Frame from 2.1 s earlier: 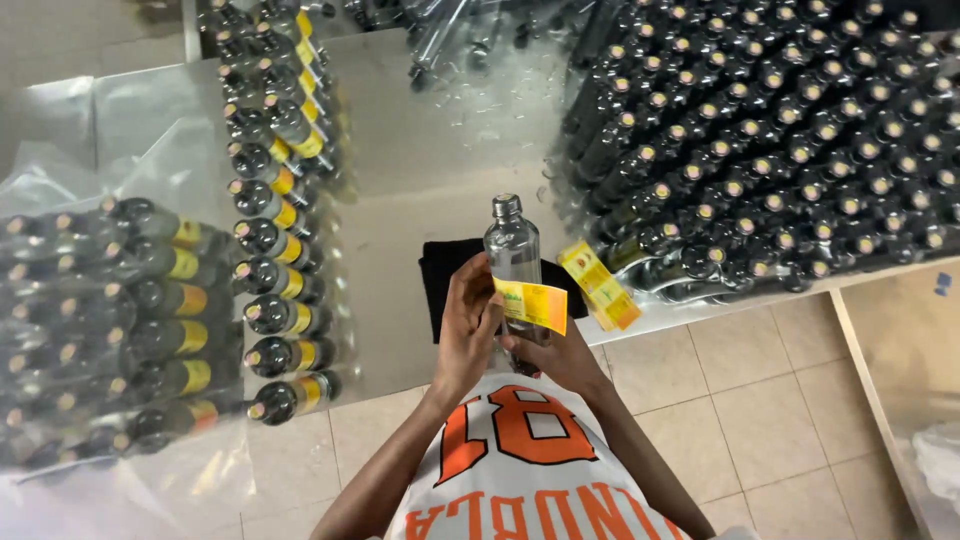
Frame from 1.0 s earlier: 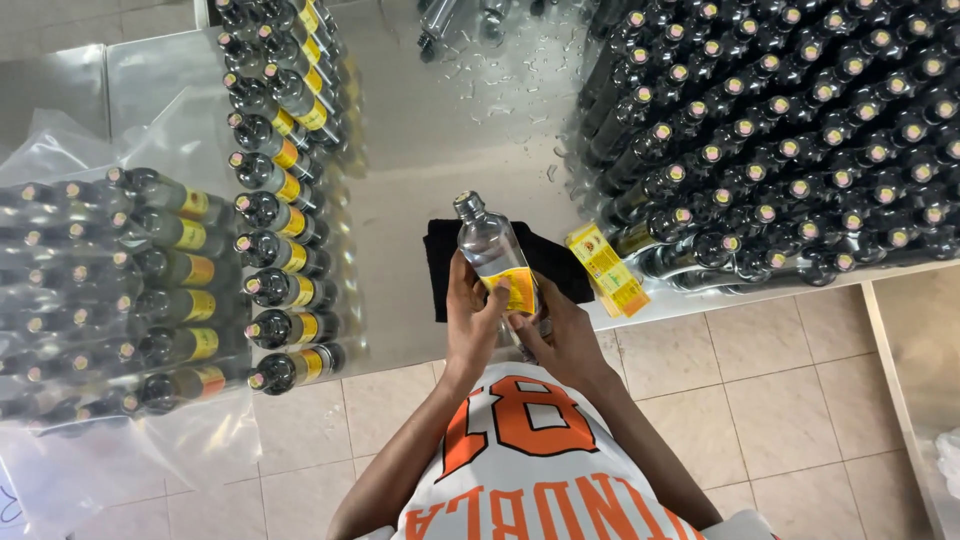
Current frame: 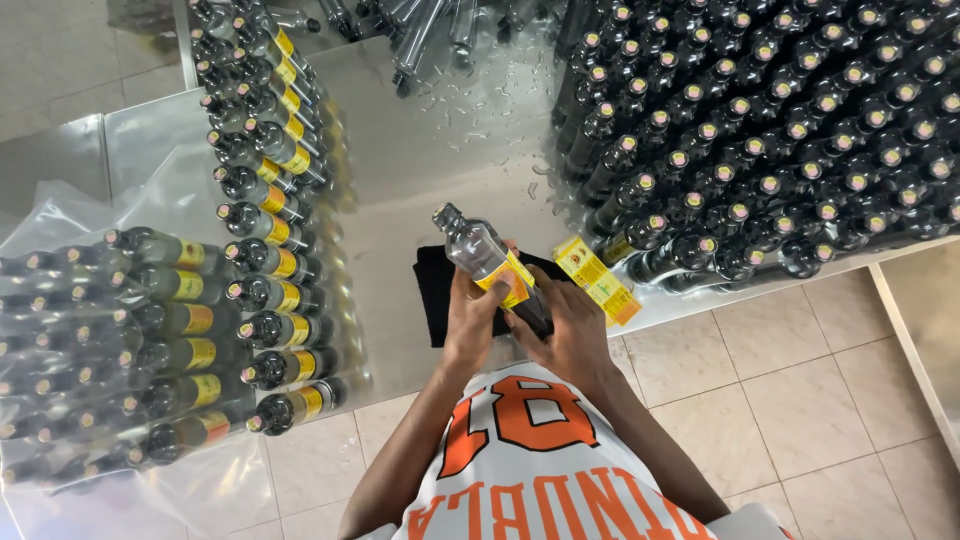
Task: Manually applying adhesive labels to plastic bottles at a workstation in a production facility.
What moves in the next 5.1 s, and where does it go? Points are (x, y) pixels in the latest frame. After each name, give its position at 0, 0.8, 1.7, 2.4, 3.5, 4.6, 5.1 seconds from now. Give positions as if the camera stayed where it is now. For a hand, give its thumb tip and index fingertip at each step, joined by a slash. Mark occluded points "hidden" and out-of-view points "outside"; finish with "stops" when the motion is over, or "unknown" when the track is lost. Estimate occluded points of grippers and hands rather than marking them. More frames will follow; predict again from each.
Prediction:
clear plastic bottle with yellow label: (494, 270) (490, 267) (342, 214) (304, 192) (293, 183) stops
clear plastic bottle with black cap: hidden hidden hidden hidden (549, 90) (484, 272) (479, 280)
left hand: (519, 279)/(499, 239) (530, 279)/(507, 241) (379, 224)/(351, 218) (346, 209)/(314, 222) (560, 112)/(546, 82) (490, 286)/(480, 274) (471, 291)/(470, 282)
right hand: (507, 318)/(528, 269) (505, 309)/(532, 266) (498, 305)/(505, 260) (510, 301)/(512, 278) (541, 294)/(538, 280) (485, 300)/(500, 272) (471, 308)/(495, 279)

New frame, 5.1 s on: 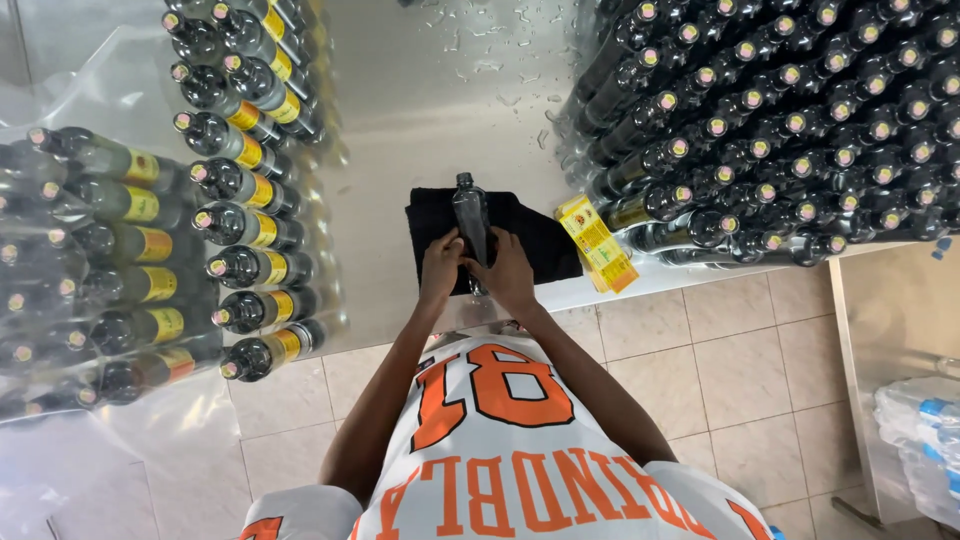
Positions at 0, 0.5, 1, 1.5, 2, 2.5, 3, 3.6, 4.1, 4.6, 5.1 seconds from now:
clear plastic bottle with black cap: (473, 229) (476, 229) (487, 231) (488, 232) (493, 230) stops
yellow adhesive label: hidden hidden hidden hidden (598, 238) (572, 254) (563, 257) (562, 285) (532, 271) (551, 277) (580, 263)
left hand: (463, 240)/(462, 230) (446, 232)/(452, 219) (572, 288)/(576, 231) (515, 212)/(515, 190) (515, 252)/(523, 236) (548, 235)/(546, 226) (548, 253)/(548, 244) (550, 269)/(547, 254) (505, 237)/(500, 220) (550, 262)/(544, 237) (553, 274)/(555, 245)
right hand: (464, 260)/(491, 231) (473, 255)/(482, 225) (578, 206)/(545, 181) (548, 252)/(543, 241) (585, 244)/(584, 238) (565, 255)/(573, 229) (548, 262)/(556, 241) (552, 268)/(555, 260) (559, 293)/(558, 288) (563, 276)/(562, 268) (553, 274)/(552, 262)

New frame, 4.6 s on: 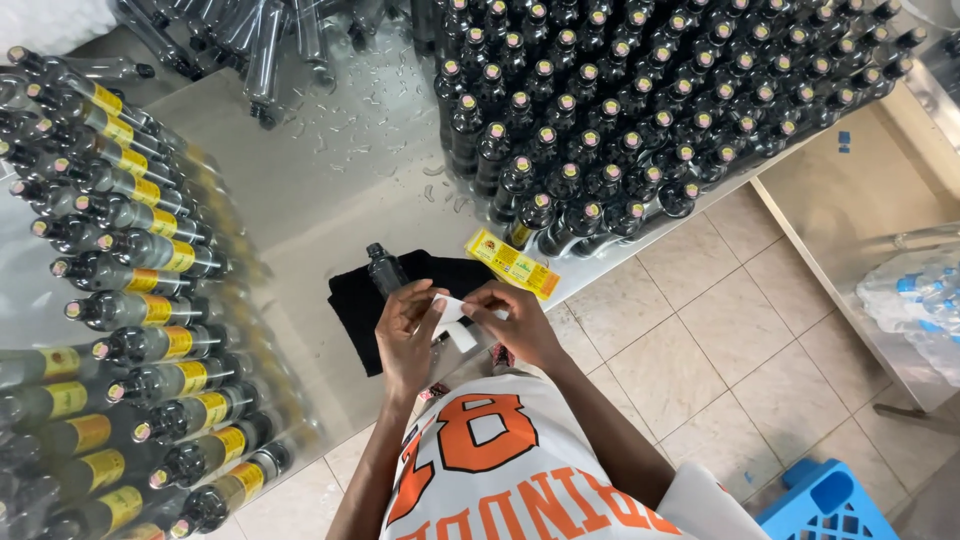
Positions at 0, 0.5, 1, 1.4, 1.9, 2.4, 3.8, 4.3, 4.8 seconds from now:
yellow adhesive label: (453, 315) (474, 292) (459, 309) (442, 301) (494, 273) (467, 280) (439, 300) (407, 303) (416, 315)
left hand: (445, 302)/(431, 282) (452, 312)/(446, 285) (434, 302)/(449, 291) (375, 304)/(386, 287) unknown
right hand: (464, 309)/(462, 303) (453, 312)/(449, 301) (451, 318)/(442, 308) (468, 303)/(464, 294) (507, 276)/(509, 268) (491, 279)/(493, 271) (438, 302)/(433, 290) (438, 329)/(428, 323) (423, 312)/(438, 316)

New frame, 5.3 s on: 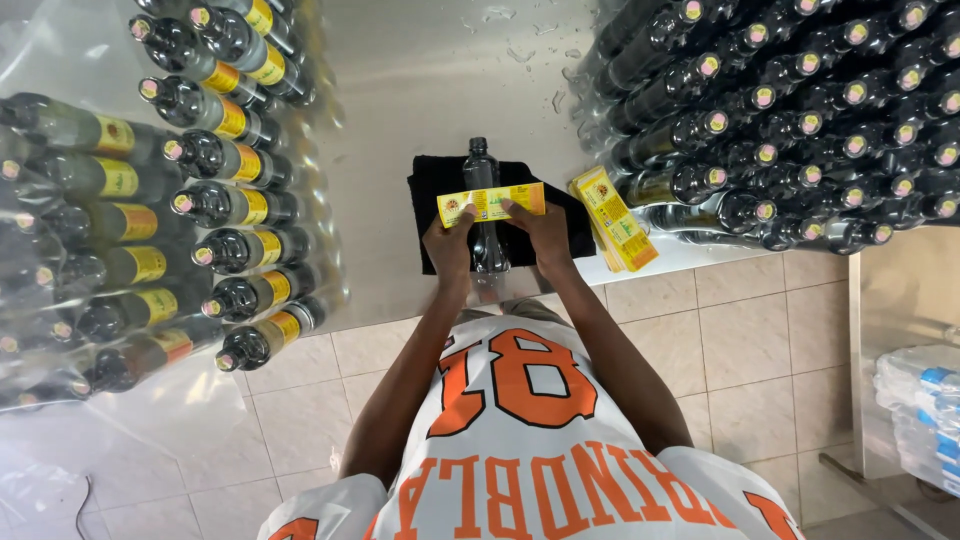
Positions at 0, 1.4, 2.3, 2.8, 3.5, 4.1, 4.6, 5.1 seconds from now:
clear plastic bottle with black cap: (485, 206) (485, 206) (495, 199) (548, 186) (546, 218) (514, 213) (510, 225) (523, 216)
yellow adhesive label: (490, 202) (491, 205) (495, 202) (544, 204) (550, 251) (525, 248) (515, 255) (534, 229)
left hand: (481, 204)/(475, 215) (481, 206)/(473, 215) (492, 201)/(483, 213) (480, 212)/(459, 202) (500, 216)/(530, 201) (484, 207)/(513, 208) (455, 192)/(498, 176) (523, 238)/(485, 167)
right hand: (497, 200)/(509, 202) (499, 204)/(509, 203) (493, 225)/(498, 212) (510, 247)/(548, 206) (511, 249)/(551, 227) (498, 265)/(528, 221) (521, 285)/(534, 272) (516, 284)/(522, 266)

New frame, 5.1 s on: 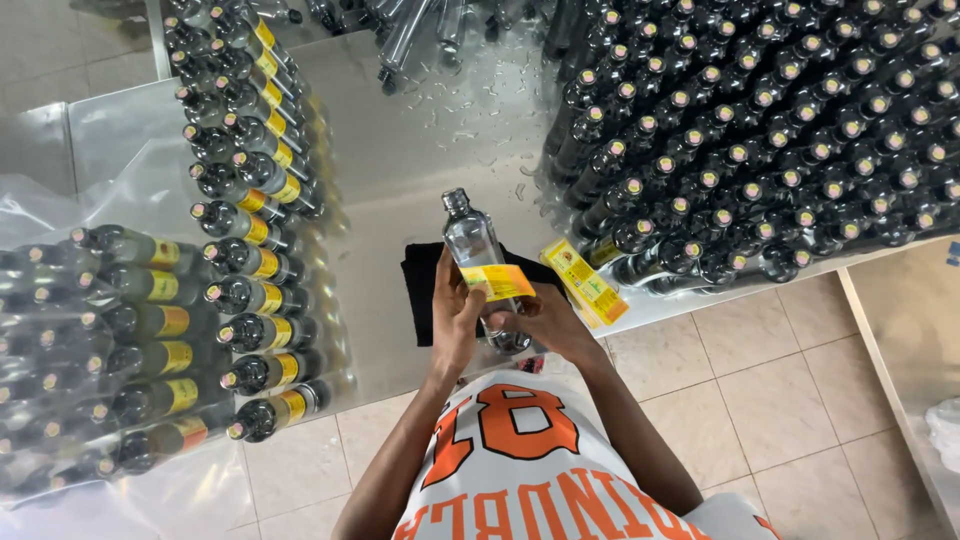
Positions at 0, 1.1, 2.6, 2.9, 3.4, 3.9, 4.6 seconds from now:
clear plastic bottle with black cap: (485, 270) (496, 256) (503, 257) (500, 259) (502, 251) (390, 249) (303, 229)
yellow adhesive label: (497, 280) (505, 276) (513, 269) (516, 271) (511, 265) (404, 249) (316, 235)
left hand: (489, 289)/(454, 238) (506, 285)/(463, 236) (517, 265)/(464, 208) (511, 259)/(453, 218) (546, 305)/(515, 257) (432, 258)/(394, 244) (340, 240)/(313, 257)
right hand: (483, 325)/(491, 313) (495, 311)/(516, 278) (502, 300)/(537, 265) (503, 302)/(536, 269) (514, 294)/(533, 266) (469, 296)/(478, 242) (490, 287)/(493, 258)

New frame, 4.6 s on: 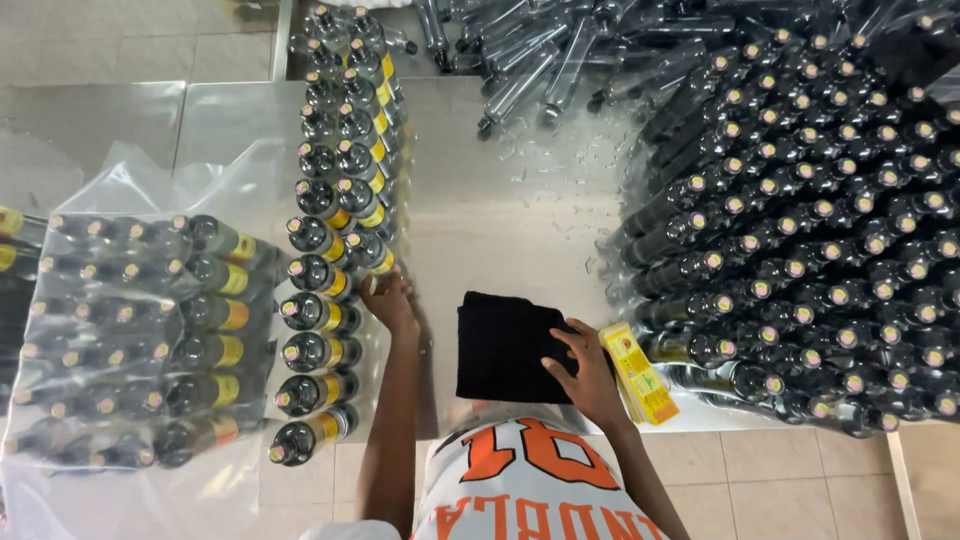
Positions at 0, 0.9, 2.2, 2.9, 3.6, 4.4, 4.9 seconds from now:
clear plastic bottle with black cap: (372, 253) (356, 236) stops
clear plastic bottle with black cap: hidden hidden hidden (636, 199) (520, 332) stops
yellow adhesive label: (381, 261) (364, 243) stops
left hand: (400, 267)/(368, 276) (590, 317)/(607, 317) (618, 313)/(625, 267) (646, 221)/(648, 179) (535, 334)/(509, 315) (474, 343)/(458, 318) (487, 329)/(479, 327)
right hand: (542, 360)/(550, 330) (611, 328)/(614, 270) (609, 313)/(571, 290) (640, 403)/(623, 390) (511, 355)/(535, 319) (524, 344)/(551, 327) (581, 355)/(590, 346)

